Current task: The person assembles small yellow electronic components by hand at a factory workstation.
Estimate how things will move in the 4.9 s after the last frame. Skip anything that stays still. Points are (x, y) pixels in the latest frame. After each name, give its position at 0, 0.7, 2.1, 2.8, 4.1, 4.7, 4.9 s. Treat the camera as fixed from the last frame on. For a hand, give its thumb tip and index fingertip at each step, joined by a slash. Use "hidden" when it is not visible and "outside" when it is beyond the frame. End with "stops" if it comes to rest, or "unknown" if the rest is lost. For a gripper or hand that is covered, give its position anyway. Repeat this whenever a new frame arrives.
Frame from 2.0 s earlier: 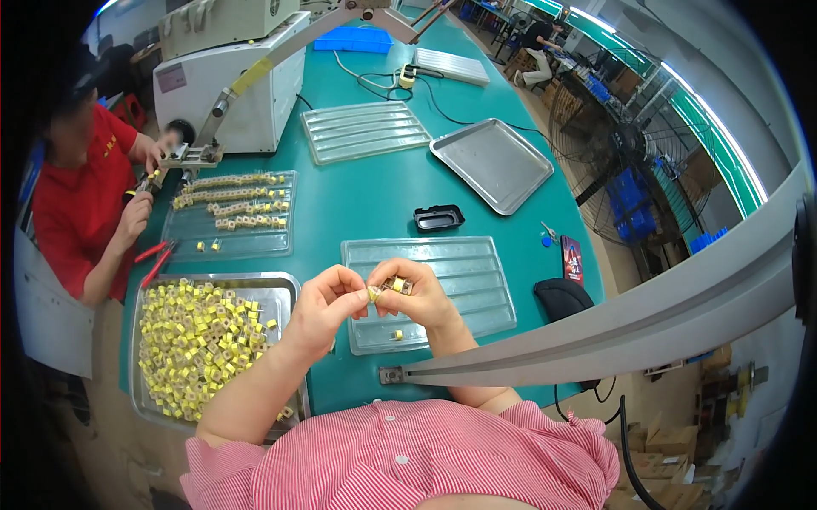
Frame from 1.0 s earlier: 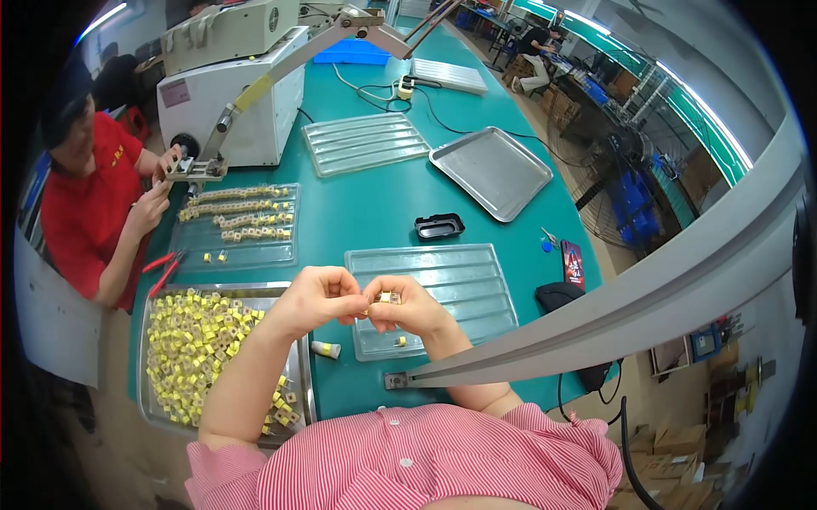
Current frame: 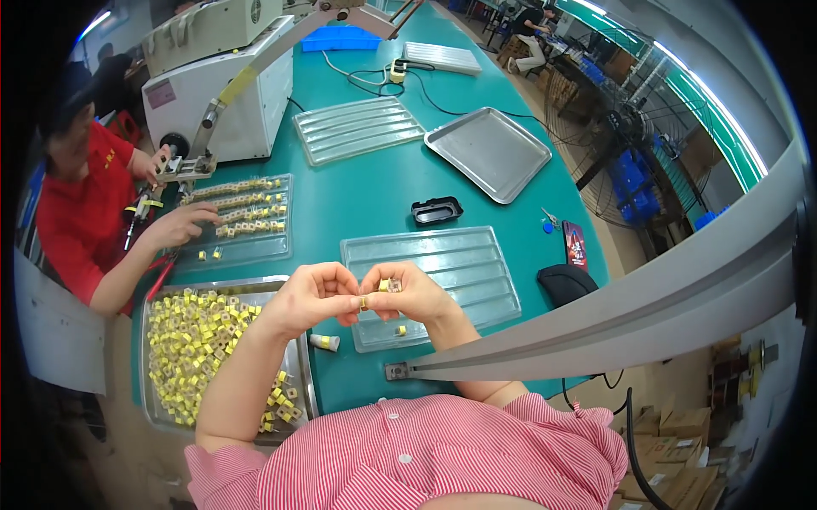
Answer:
small yellow component: (363, 302) (294, 253) hidden hidden hidden hidden hidden
bunch of small yellow components: (389, 286) (396, 281) (376, 268) hidden (354, 387) (353, 350) (353, 352)
left hand: (358, 301)/(355, 294) (288, 253)/(286, 255) (373, 293)/(371, 279) (366, 407)/(365, 395) (345, 418)/(344, 409) (354, 384)/(352, 372) (357, 380)/(353, 368)
right hand: (365, 301)/(367, 298) (386, 253)/(370, 262) (390, 231)/(350, 246) (455, 221)/(440, 217) (347, 357)/(327, 368) (369, 318)/(332, 328) (365, 322)/(329, 330)

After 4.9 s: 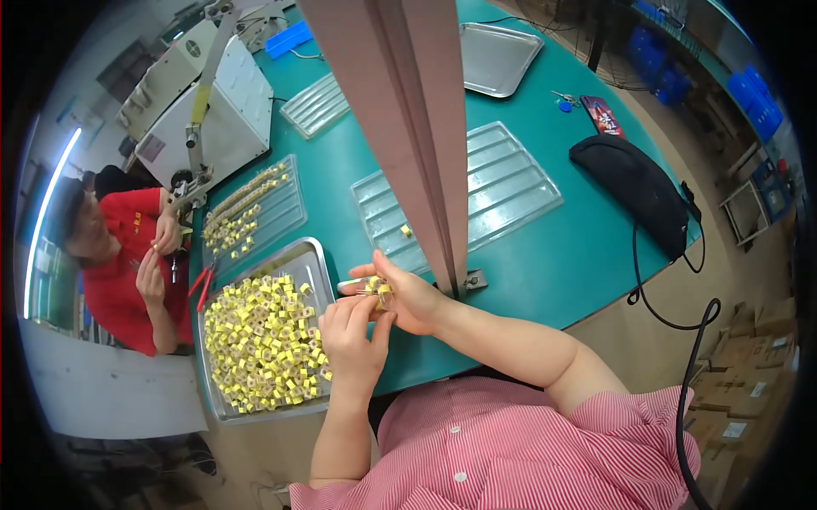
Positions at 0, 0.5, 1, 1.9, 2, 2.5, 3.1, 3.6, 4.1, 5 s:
bunch of small yellow components: (379, 289) (379, 291) (379, 291) (381, 305) (381, 306) (386, 306) (385, 308) stops
small yellow component: hidden (374, 309) (372, 311) (368, 315) (366, 316) (365, 324) (365, 326) stops
left hand: (386, 317)/(375, 303) (369, 314)/(364, 309) (340, 300)/(346, 298) (365, 327)/(351, 322) (362, 325)/(351, 323) (350, 322)/(344, 318) (354, 329)/(345, 309) (351, 330)/(348, 308) (351, 329)/(349, 308) (350, 336)/(345, 335)
right hand: (380, 252)/(350, 274) (377, 256)/(355, 279) (355, 296)/(345, 292) (369, 313)/(360, 312) (369, 315)/(360, 314) (371, 329)/(359, 319) (370, 327)/(358, 321) (368, 335)/(356, 320) (368, 336)/(361, 323) (370, 334)/(363, 323)

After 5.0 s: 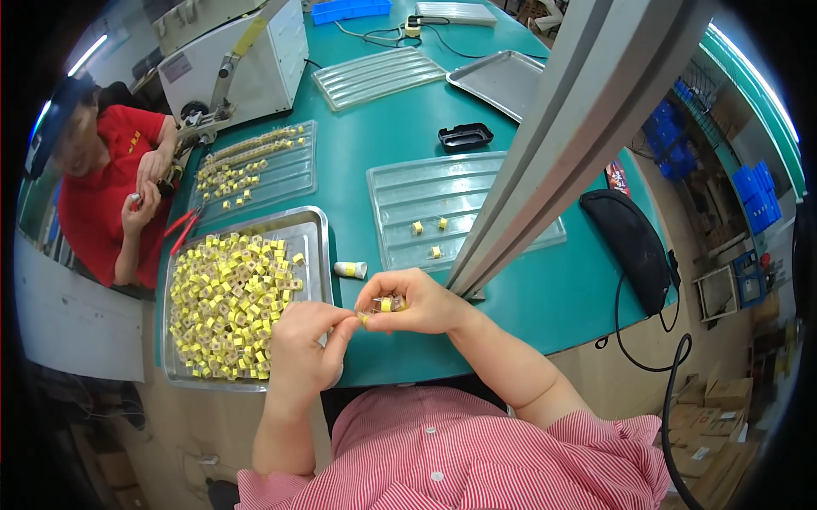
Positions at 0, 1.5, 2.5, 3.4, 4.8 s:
small yellow component: (363, 317) (368, 324) (368, 315) (366, 293) (359, 315)
left hand: (350, 319)/(346, 317) (365, 328)/(363, 329) (363, 325)/(356, 321) (351, 306)/(341, 296) (348, 313)/(346, 307)
right hand: (370, 322)/(363, 309) (375, 331)/(367, 318) (372, 320)/(365, 311) (373, 296)/(364, 292) (366, 321)/(361, 311)

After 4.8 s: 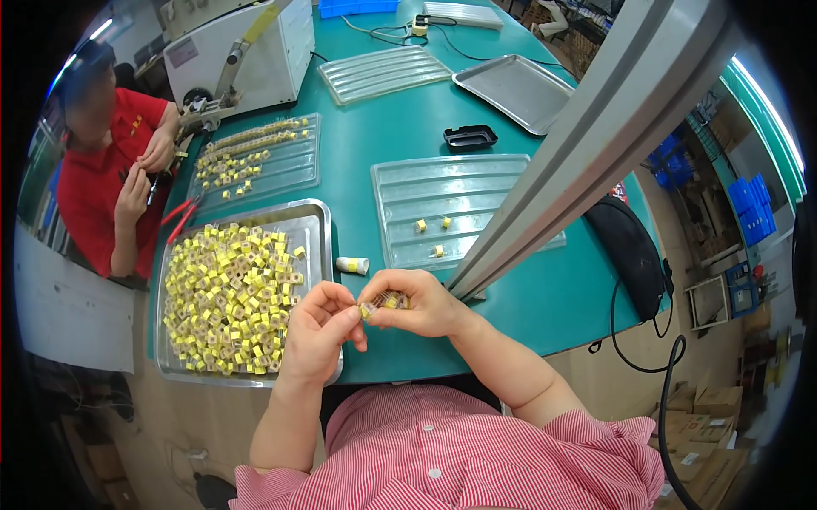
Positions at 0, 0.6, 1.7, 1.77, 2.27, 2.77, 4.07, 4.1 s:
bunch of small yellow components: (393, 301) (398, 298) (392, 300) (393, 300) (392, 298) (389, 290) (392, 269) (392, 270)
left hand: (353, 308)/(351, 301) (361, 317)/(356, 303) (359, 313)/(352, 310) (359, 312)/(352, 310) (361, 314)/(354, 311) (353, 283)/(346, 278) (378, 283)/(376, 265) (378, 285)/(376, 268)
right hand: (371, 316)/(366, 306) (371, 312)/(367, 305) (371, 314)/(364, 307) (371, 314)/(364, 307) (371, 315)/(365, 307) (368, 297)/(361, 277) (414, 231)/(365, 243) (412, 232)/(364, 244)

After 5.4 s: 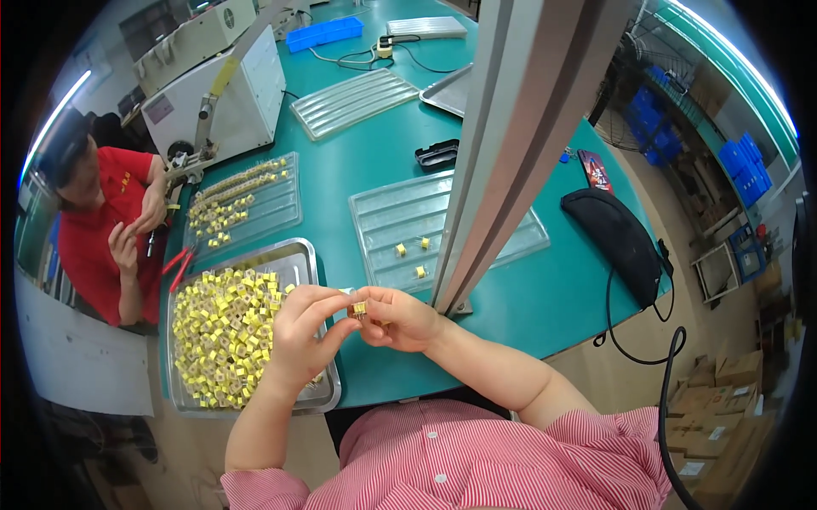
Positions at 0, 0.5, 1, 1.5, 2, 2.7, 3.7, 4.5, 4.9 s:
left hand: (355, 323)/(347, 300) (354, 317)/(350, 305) (355, 322)/(348, 299) (354, 328)/(349, 306) (362, 332)/(343, 313) (344, 319)/(337, 315) (348, 323)/(343, 314) (352, 327)/(345, 321) (352, 327)/(344, 323)
right hand: (364, 298)/(349, 305) (366, 303)/(352, 308) (363, 308)/(355, 309) (364, 314)/(357, 312) (362, 305)/(353, 306) (354, 313)/(347, 310) stops

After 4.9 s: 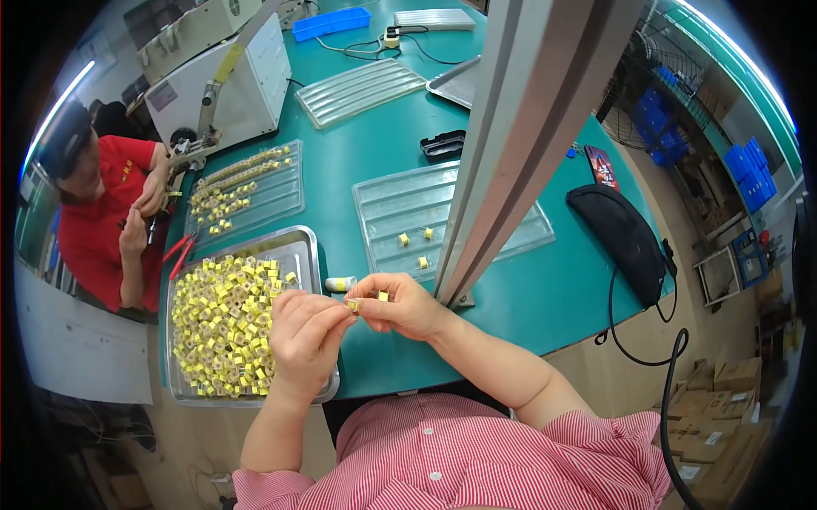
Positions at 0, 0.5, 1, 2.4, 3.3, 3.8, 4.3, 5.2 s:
bunch of small yellow components: (383, 296) (382, 296) hidden (378, 309) (376, 309) (378, 312) (378, 312) hidden
small yellow component: (352, 305) (352, 298) (356, 302) (349, 315) (349, 320) (351, 324) (350, 325) (261, 222)
left hand: (351, 317)/(343, 314) (344, 307)/(343, 307) (348, 311)/(341, 304) (341, 318)/(340, 313) (340, 317)/(334, 318) (345, 325)/(341, 318) (346, 334)/(342, 320) (263, 229)/(260, 227)
right hand: (357, 302)/(349, 301) (357, 299)/(340, 290) (362, 297)/(355, 303) (356, 316)/(350, 312) (355, 320)/(350, 318) (358, 323)/(354, 322) (356, 327)/(353, 324) (354, 294)/(349, 297)

